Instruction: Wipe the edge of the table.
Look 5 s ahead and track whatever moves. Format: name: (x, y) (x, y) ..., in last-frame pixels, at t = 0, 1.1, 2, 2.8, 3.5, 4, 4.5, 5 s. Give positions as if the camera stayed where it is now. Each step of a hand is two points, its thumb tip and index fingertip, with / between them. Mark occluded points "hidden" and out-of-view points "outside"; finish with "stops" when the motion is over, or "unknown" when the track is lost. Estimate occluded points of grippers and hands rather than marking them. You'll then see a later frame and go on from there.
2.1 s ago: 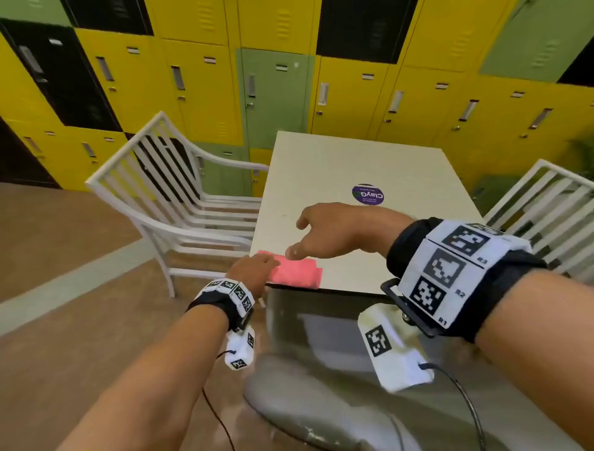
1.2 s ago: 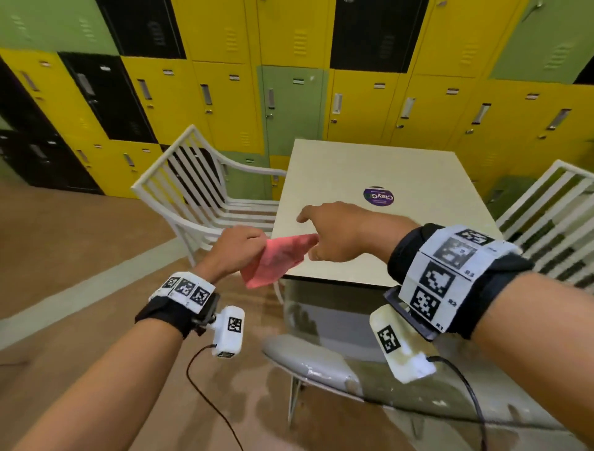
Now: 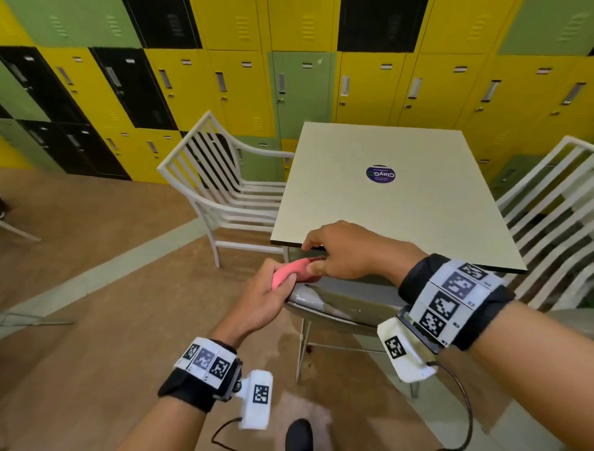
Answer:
pink cloth: (291, 272) (307, 275) (370, 296) (439, 326) (457, 313) (479, 279) outside (531, 290)
left hand: (293, 273)/(288, 277) (313, 275)/(318, 283) (372, 297)/(384, 297) (448, 334)/(449, 330) (464, 315)/(471, 296) (471, 282)/(476, 275) outside (545, 290)/(530, 293)
right hand: (306, 268)/(305, 248) (442, 287)/(429, 266) (398, 292)/(396, 269) (446, 314)/(443, 286) (539, 342)/(538, 301) outside outside outside

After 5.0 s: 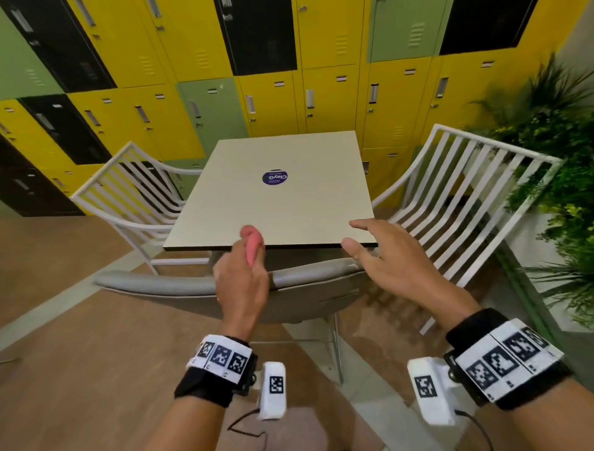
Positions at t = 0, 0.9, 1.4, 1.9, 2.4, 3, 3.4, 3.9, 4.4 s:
pink cloth: (251, 245) (409, 292) (359, 260) (349, 248) (318, 246) (102, 264) (138, 267) (308, 256) (384, 249)
left hand: (255, 243)/(260, 249) (394, 289)/(399, 290) (367, 278)/(372, 261) (407, 259)/(402, 248) (323, 261)/(320, 262) (101, 266)/(101, 269) (129, 265)/(133, 274) (316, 258)/(313, 270) (376, 256)/(379, 257)
right hand: (346, 239)/(351, 222) (350, 214)/(353, 204) (366, 214)/(367, 209) (378, 212)/(378, 206) (308, 237)/(312, 230) (197, 248)/(209, 241) (180, 246)/(194, 236) (292, 225)/(298, 218) (405, 235)/(400, 233)

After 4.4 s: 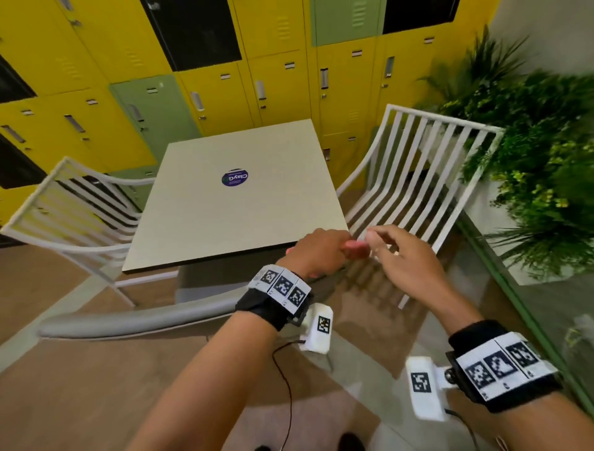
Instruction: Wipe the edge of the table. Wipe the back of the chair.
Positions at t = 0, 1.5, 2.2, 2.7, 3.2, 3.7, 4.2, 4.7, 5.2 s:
pink cloth: (353, 246) (302, 285) (218, 316) (112, 338) (49, 341) (32, 343) (10, 351) outside (28, 344)
left hand: (345, 255)/(349, 254) (308, 296)/(306, 288) (215, 350)/(226, 318) (105, 377)/(118, 342) (40, 375)/(53, 343) (28, 381)/(29, 335) (3, 380)/outside outside (26, 353)/(33, 328)
right hand: (370, 232)/(365, 229) (323, 264)/(322, 249) (252, 276)/(255, 258) (168, 321)/(175, 292) (113, 342)/(120, 311) (63, 349)/(72, 320) (47, 349)/(54, 319) (50, 349)/(48, 322) (48, 349)/(48, 324)

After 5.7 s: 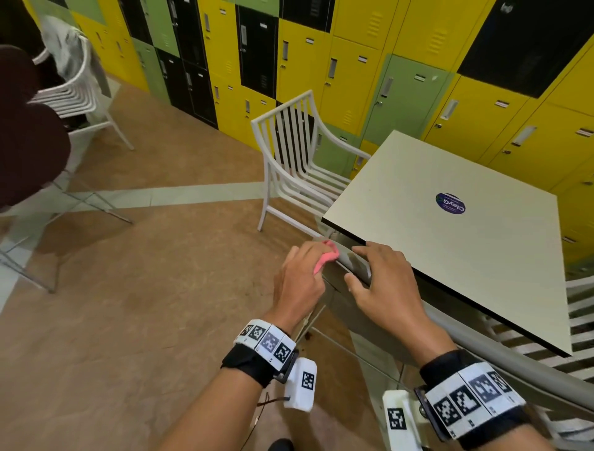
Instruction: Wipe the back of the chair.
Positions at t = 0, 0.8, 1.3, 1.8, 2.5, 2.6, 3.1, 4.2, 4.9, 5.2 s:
pink cloth: (325, 259) (308, 247) (291, 240) (335, 270) (381, 305) (407, 324) (496, 377) outside outside outside
left hand: (316, 261)/(337, 252) (305, 247)/(321, 243) (287, 237)/(305, 235) (333, 269)/(352, 262) (375, 321)/(387, 293) (401, 344)/(410, 311) (492, 406)/(498, 366) outside outside outside
right hand: (346, 275)/(354, 251) (358, 283)/(367, 256) (359, 285)/(369, 257) (359, 286)/(369, 257) (446, 333)/(457, 298) (467, 348)/(478, 311) outside outside outside outside

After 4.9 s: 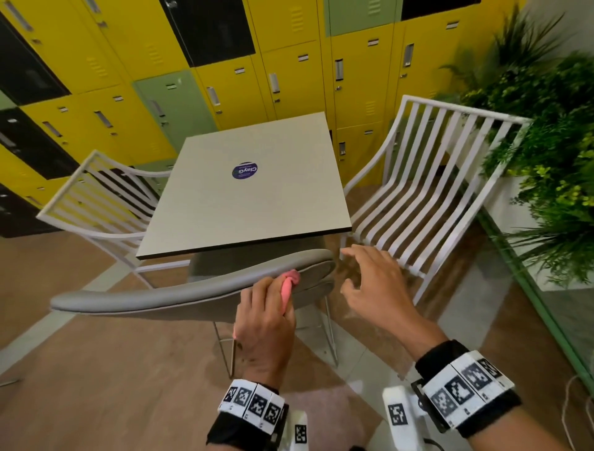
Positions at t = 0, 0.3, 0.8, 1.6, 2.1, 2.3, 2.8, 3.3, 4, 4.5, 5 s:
pink cloth: (288, 286) (313, 277) (331, 233) (79, 285) (127, 286) (179, 279) (269, 252) (251, 267) (7, 319) (24, 327) (28, 314)
left hand: (284, 288)/(284, 279) (308, 270)/(308, 271) (335, 244)/(331, 241) (90, 289)/(69, 300) (126, 284)/(141, 288) (177, 277)/(191, 286) (320, 264)/(324, 269) (264, 307)/(284, 298) (11, 319)/(26, 314) (31, 338)/(31, 312) (43, 331)/(39, 307)
right hand: (346, 279)/(343, 247) (346, 279)/(345, 246) (362, 272)/(356, 233) (172, 275)/(200, 293) (123, 274)/(150, 296) (189, 266)/(211, 284) (330, 242)/(347, 256) (269, 252)/(270, 270) (129, 292)/(151, 298) (79, 308)/(103, 289) (65, 310)/(93, 291)

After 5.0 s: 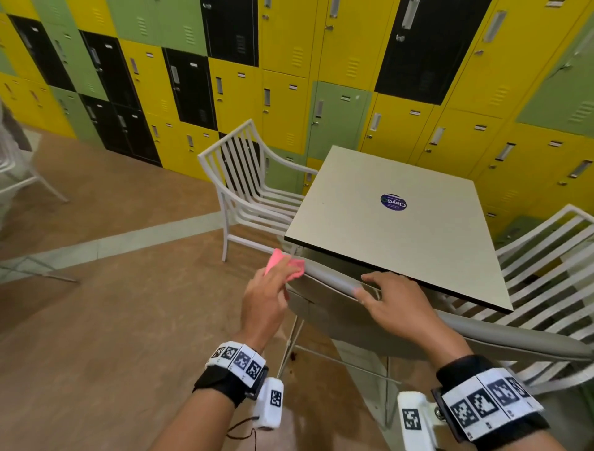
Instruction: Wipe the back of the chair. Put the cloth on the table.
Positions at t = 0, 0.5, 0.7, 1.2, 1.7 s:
pink cloth: (284, 265) (308, 261) (326, 243) (328, 225) (314, 225)
left hand: (284, 285)/(303, 265) (323, 262)/(318, 221) (331, 255)/(332, 217) (320, 215)/(315, 217) (298, 225)/(304, 220)
right hand: (355, 287)/(359, 275) (333, 258)/(334, 219) (340, 239)/(339, 236) (334, 219)/(339, 228) (326, 224)/(325, 227)

